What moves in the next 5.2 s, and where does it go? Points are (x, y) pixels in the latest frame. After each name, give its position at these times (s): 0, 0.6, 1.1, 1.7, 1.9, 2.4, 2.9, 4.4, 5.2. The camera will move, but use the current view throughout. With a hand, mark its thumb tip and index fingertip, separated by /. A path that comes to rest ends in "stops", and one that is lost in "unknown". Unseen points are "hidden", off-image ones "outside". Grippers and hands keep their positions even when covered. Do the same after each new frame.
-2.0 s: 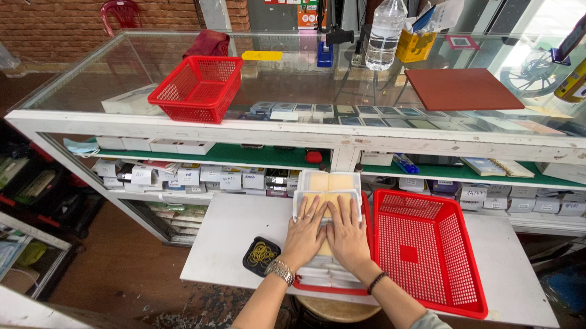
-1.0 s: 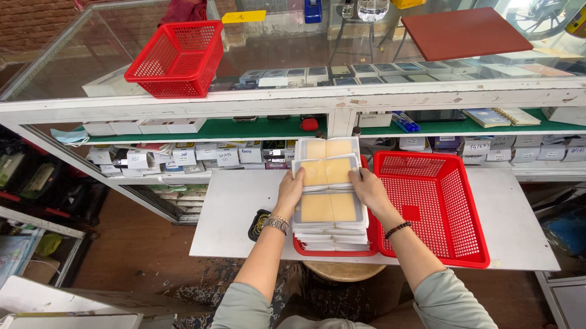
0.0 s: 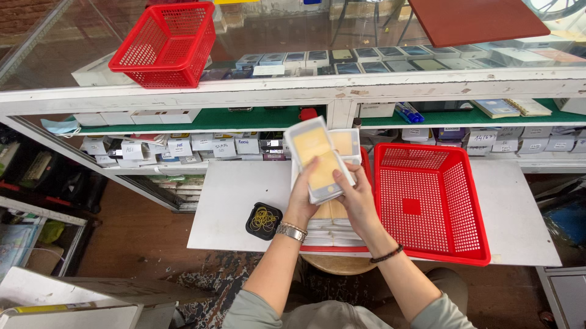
bundle of sleeved screen protectors: (318, 160) (324, 179) (341, 186) (332, 172) (330, 166) stops
yellow and black screen protector: hidden hidden hidden hidden hidden hidden hidden (344, 171) (423, 165)
white paper sleeve: hidden hidden hidden hidden hidden hidden hidden (338, 177) (339, 190)
thin yellow rubber band: (318, 157) (327, 175) (341, 151) (338, 147) (320, 162) (264, 203) hidden hidden hidden
left hand: (314, 157)/(325, 153) (323, 187)/(326, 177) (335, 200)/(330, 160) (332, 169)/(311, 150) (321, 167)/(324, 157) (269, 198)/(263, 199) (256, 215)/(247, 214) (346, 165)/(350, 165) (343, 168)/(346, 168)
right hand: (339, 170)/(341, 166) (327, 185)/(332, 183) (341, 138)/(335, 139) (341, 149)/(336, 149) (325, 156)/(321, 160) (324, 159)/(319, 156) (344, 151)/(339, 150) (366, 155)/(361, 153) (428, 164)/(434, 157)

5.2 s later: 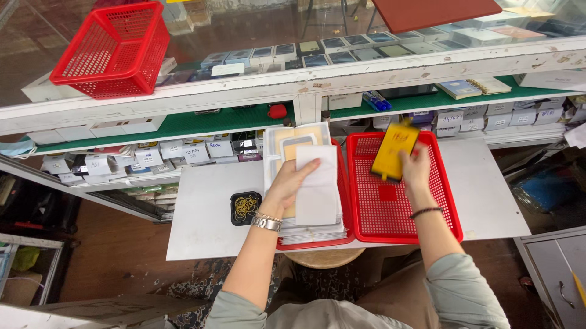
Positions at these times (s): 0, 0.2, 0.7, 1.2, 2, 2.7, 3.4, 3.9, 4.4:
small red plastic basket: (112, 50) (112, 50) (112, 50) (112, 50) (112, 50) (112, 50) (113, 50) (82, 119) (159, 203)
yellow and black screen protector: (395, 152) (379, 186) (364, 190) (364, 190) (364, 190) (364, 190) hidden hidden hidden
yellow and black screen protector: hidden hidden (307, 166) (340, 146) (337, 164) (385, 182) (354, 188) stops
white paper sleeve: (317, 185) (311, 184) (279, 175) (272, 178) (279, 177) (286, 177) (169, 91) (143, 152) (197, 232)
white paper sleeve: hidden hidden (307, 166) (341, 145) (335, 171) (288, 176) (174, 90) (152, 150) (201, 232)
left hand: (318, 163)/(322, 161) (309, 161)/(313, 160) (278, 154)/(281, 158) (262, 168)/(240, 145) (338, 156)/(341, 160) (273, 155)/(265, 143) (166, 82)/(160, 79) (160, 162)/(146, 144) (207, 230)/(201, 215)
right hand: (402, 149)/(407, 142) (387, 187)/(389, 167) (339, 149)/(352, 135) (338, 151)/(346, 146) (360, 148)/(358, 142) (387, 165)/(402, 151) (334, 118)/(330, 112) (254, 197)/(253, 195) (257, 232)/(244, 212)

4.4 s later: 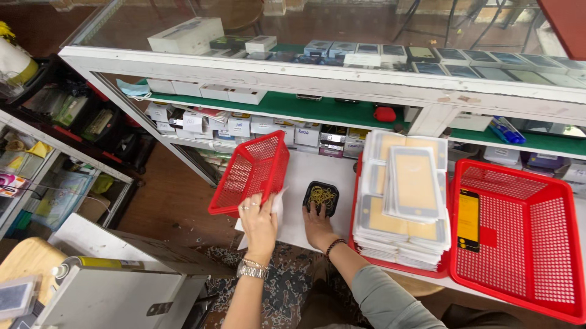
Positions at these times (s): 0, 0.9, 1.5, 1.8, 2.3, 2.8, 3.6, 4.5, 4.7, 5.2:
small red plastic basket: (250, 174) (313, 162) (324, 168) stops
black tray of rubber bands: (320, 198) (301, 216) (312, 220) stops
yellow and black screen protector: (415, 182) (415, 182) (415, 182) (415, 182) (415, 182) (409, 181) (425, 163) (418, 158) (420, 158) (473, 138)
white paper sleeve: (273, 212) (297, 218) (297, 170) (323, 179) (329, 176) stops
white paper sleeve: (273, 212) (297, 218) (297, 171) (324, 179) (331, 175) (336, 176) stops
white paper sleeve: hidden hidden hidden hidden hidden (407, 182) (421, 162) (414, 157) (416, 166) (433, 187)
left hand: (273, 210)/(272, 195) (339, 200)/(336, 200) (299, 147)/(294, 139) (327, 158)/(315, 143) (331, 170)/(315, 150) (262, 171)/(247, 168) (416, 140)/(415, 136) (409, 134)/(412, 138) (417, 150)/(419, 152) (442, 174)/(439, 174)
right hand: (313, 226)/(303, 203) (290, 262)/(287, 246) (312, 188)/(314, 189) (358, 160)/(356, 151) (408, 156)/(404, 149) (410, 172)/(427, 158) (429, 160)/(428, 156) (414, 179)/(404, 175) (424, 173)/(419, 169) (475, 140)/(468, 132)

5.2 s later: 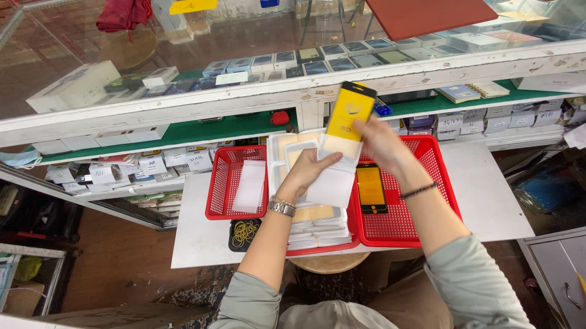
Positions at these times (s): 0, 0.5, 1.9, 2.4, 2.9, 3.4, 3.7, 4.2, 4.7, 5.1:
yellow and black screen protector: (348, 121) (379, 181) (370, 185) (370, 185) (370, 185) hidden hidden hidden hidden hidden
yellow and black screen protector: hidden (309, 172) (308, 150) (321, 149) (323, 133) (372, 183) (371, 187) stops
yellow and black screen protector: hidden hidden hidden hidden hidden hidden hidden (307, 170) (326, 164) (297, 150)
white paper sleeve: (333, 171) (273, 161) (248, 188) (248, 188) (248, 188) (248, 188) (248, 188) (248, 188) hidden hidden
white paper sleeve: hidden (309, 172) (309, 149) (321, 156) (325, 168) (307, 167) (304, 168) (232, 183) (254, 185) (249, 187)
white paper sleeve: hidden hidden hidden hidden hidden hidden hidden (308, 170) (326, 164) (298, 149)
left hand: (341, 157)/(343, 157) (271, 145)/(271, 145) (305, 133)/(310, 133) (325, 146)/(327, 146) (329, 153)/(331, 152) (302, 152)/(306, 154) (299, 153)/(302, 154) (225, 174)/(217, 163) (253, 168)/(223, 151) (301, 131)/(306, 130)
right hand: (359, 120)/(354, 114) (385, 175)/(390, 166) (319, 162)/(314, 158) (333, 122)/(329, 124) (339, 124)/(336, 129) (380, 180)/(380, 164) (367, 182)/(382, 169) (305, 174)/(330, 149) (332, 163)/(338, 159) (312, 166)/(309, 161)

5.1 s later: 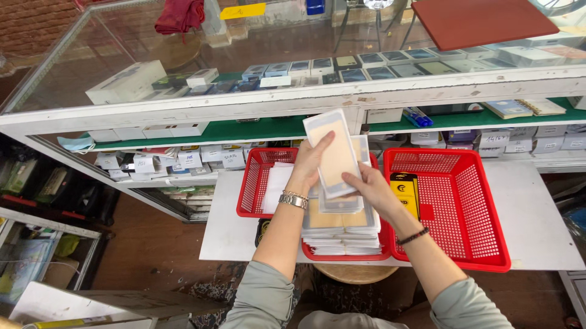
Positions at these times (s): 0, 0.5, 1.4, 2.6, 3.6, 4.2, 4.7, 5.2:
yellow and black screen protector: (333, 154) (355, 166) (423, 142) (405, 200) (405, 200) (405, 200) hidden hidden
yellow and black screen protector: hidden hidden hidden (345, 178) (347, 169) (421, 138) (404, 198) (405, 196)
white paper sleeve: (333, 154) (354, 172) (355, 182) (276, 189) (276, 189) (276, 189) hidden hidden
white paper sleeve: hidden hidden hidden (345, 178) (347, 174) (356, 201) (275, 191) (280, 188)
left hand: (334, 136)/(339, 136) (362, 160)/(363, 162) (358, 174)/(359, 174) (297, 150)/(280, 139) (352, 162)/(355, 163) (368, 185)/(366, 182) (277, 179)/(257, 171) (297, 150)/(267, 136)
right hand: (344, 172)/(340, 167) (380, 154)/(375, 152) (454, 137)/(452, 125) (343, 180)/(366, 160) (370, 153)/(374, 143) (430, 143)/(427, 132) (400, 191)/(426, 175) (346, 181)/(364, 169)

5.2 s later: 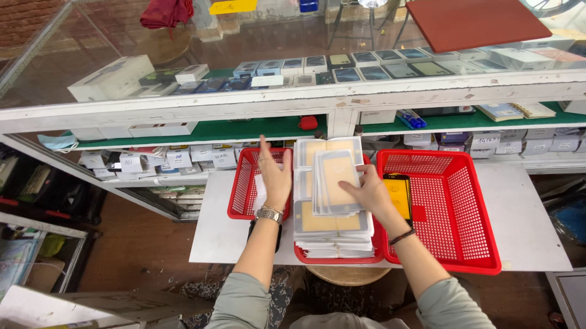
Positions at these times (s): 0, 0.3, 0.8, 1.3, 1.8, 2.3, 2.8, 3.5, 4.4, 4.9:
yellow and black screen protector: (339, 179) (358, 168) (342, 159) (365, 171) (424, 135) (396, 200) (397, 198) (397, 198) (397, 198) hidden
yellow and black screen protector: hidden hidden hidden hidden hidden (335, 181) (339, 178) (344, 153) (429, 132) (395, 199)
white paper sleeve: (339, 179) (358, 168) (343, 165) (362, 182) (353, 191) (259, 193) (268, 191) (268, 191) (268, 191) hidden
white paper sleeve: hidden hidden hidden hidden hidden (335, 181) (339, 178) (345, 159) (327, 191) (262, 193)
left hand: (290, 150)/(259, 136) (322, 153)/(292, 139) (344, 149)/(351, 147) (369, 175)/(367, 181) (358, 179)/(358, 178) (258, 182)/(247, 174) (286, 155)/(260, 142) (344, 149)/(349, 148) (334, 172)/(333, 171) (263, 184)/(245, 170)
right hand: (339, 182)/(357, 170) (361, 168)/(364, 168) (347, 180)/(342, 175) (382, 128)/(378, 131) (456, 126)/(452, 121) (398, 180)/(409, 175) (341, 185)/(358, 174) (354, 179)/(347, 171) (441, 143)/(441, 136) (390, 180)/(406, 168)

